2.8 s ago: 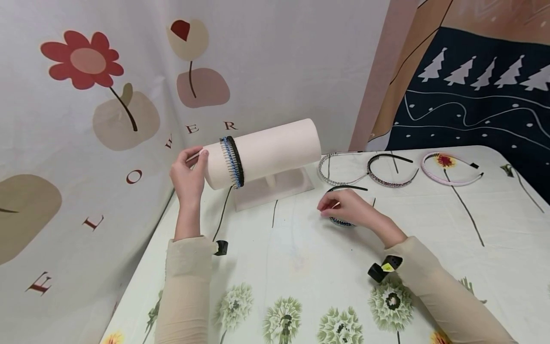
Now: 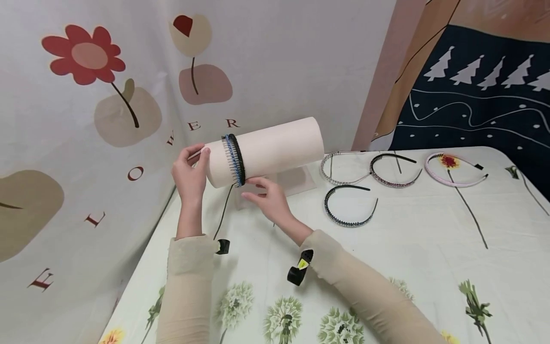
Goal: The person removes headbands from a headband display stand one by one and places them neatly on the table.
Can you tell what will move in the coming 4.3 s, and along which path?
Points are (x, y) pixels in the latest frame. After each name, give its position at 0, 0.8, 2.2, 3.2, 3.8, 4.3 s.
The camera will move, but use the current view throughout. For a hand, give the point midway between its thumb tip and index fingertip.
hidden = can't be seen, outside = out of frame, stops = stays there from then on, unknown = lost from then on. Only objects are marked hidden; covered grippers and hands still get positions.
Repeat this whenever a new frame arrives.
black toothed headband: (239, 158) (238, 157) (256, 154) (289, 143) (297, 141) (306, 139)
right hand: (236, 188) (232, 186) (256, 187) (280, 174) (287, 173) (295, 174)

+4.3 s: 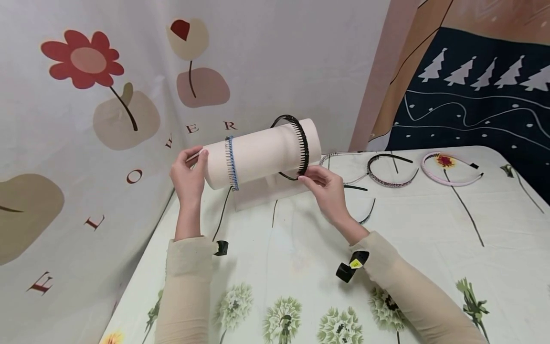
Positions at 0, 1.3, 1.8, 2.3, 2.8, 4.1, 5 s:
black toothed headband: (303, 140) (328, 138) (338, 142) (346, 144) (357, 148) (378, 158) (386, 177)
right hand: (292, 175) (314, 178) (325, 182) (336, 185) (352, 186) (384, 186) (400, 200)

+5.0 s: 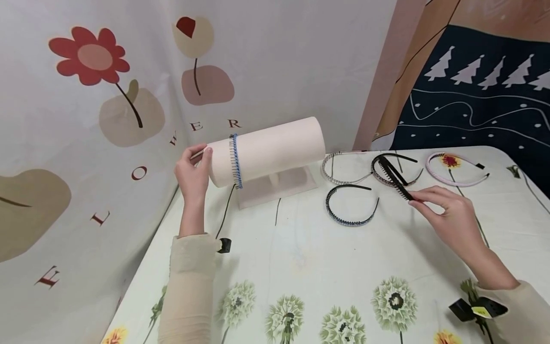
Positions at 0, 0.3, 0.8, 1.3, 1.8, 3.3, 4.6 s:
black toothed headband: (391, 176) (392, 186) (388, 200) (387, 204) (388, 208) (388, 210) (385, 203)
right hand: (405, 200) (406, 208) (404, 217) (411, 221) (411, 224) (415, 224) (410, 219)

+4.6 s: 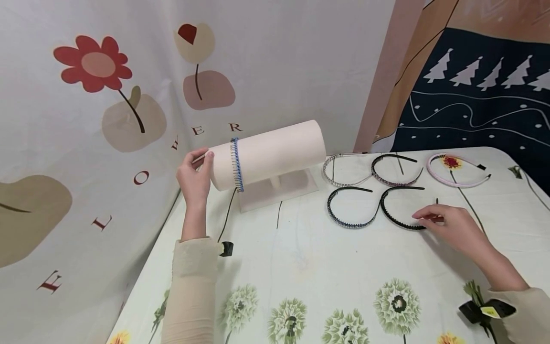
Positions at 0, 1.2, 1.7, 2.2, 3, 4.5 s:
right hand: (412, 220) (374, 215) (350, 214) (321, 214) (282, 215) (239, 200)

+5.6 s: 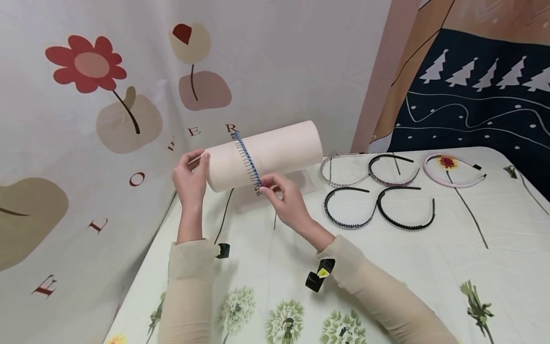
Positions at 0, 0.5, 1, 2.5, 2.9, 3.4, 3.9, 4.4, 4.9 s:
light blue beaded comb headband: (248, 161) (251, 156) (261, 155) (316, 151) (340, 155) (375, 156) (412, 162) (438, 171) (439, 190)
right hand: (252, 186) (256, 187) (267, 186) (323, 186) (345, 186) (378, 189) (411, 190) (439, 193) (450, 207)

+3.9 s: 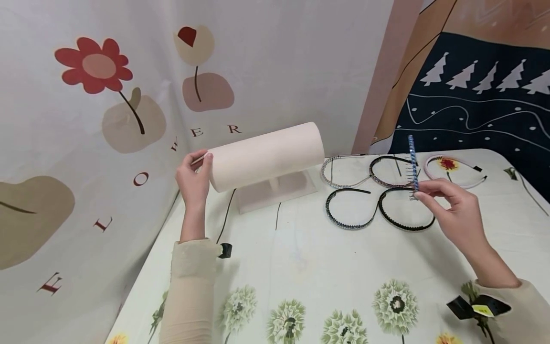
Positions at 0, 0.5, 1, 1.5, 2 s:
light blue beaded comb headband: (412, 162) (439, 172) (440, 191) (441, 201) (444, 204)
right hand: (412, 190) (440, 194) (451, 208) (457, 215) (467, 218)

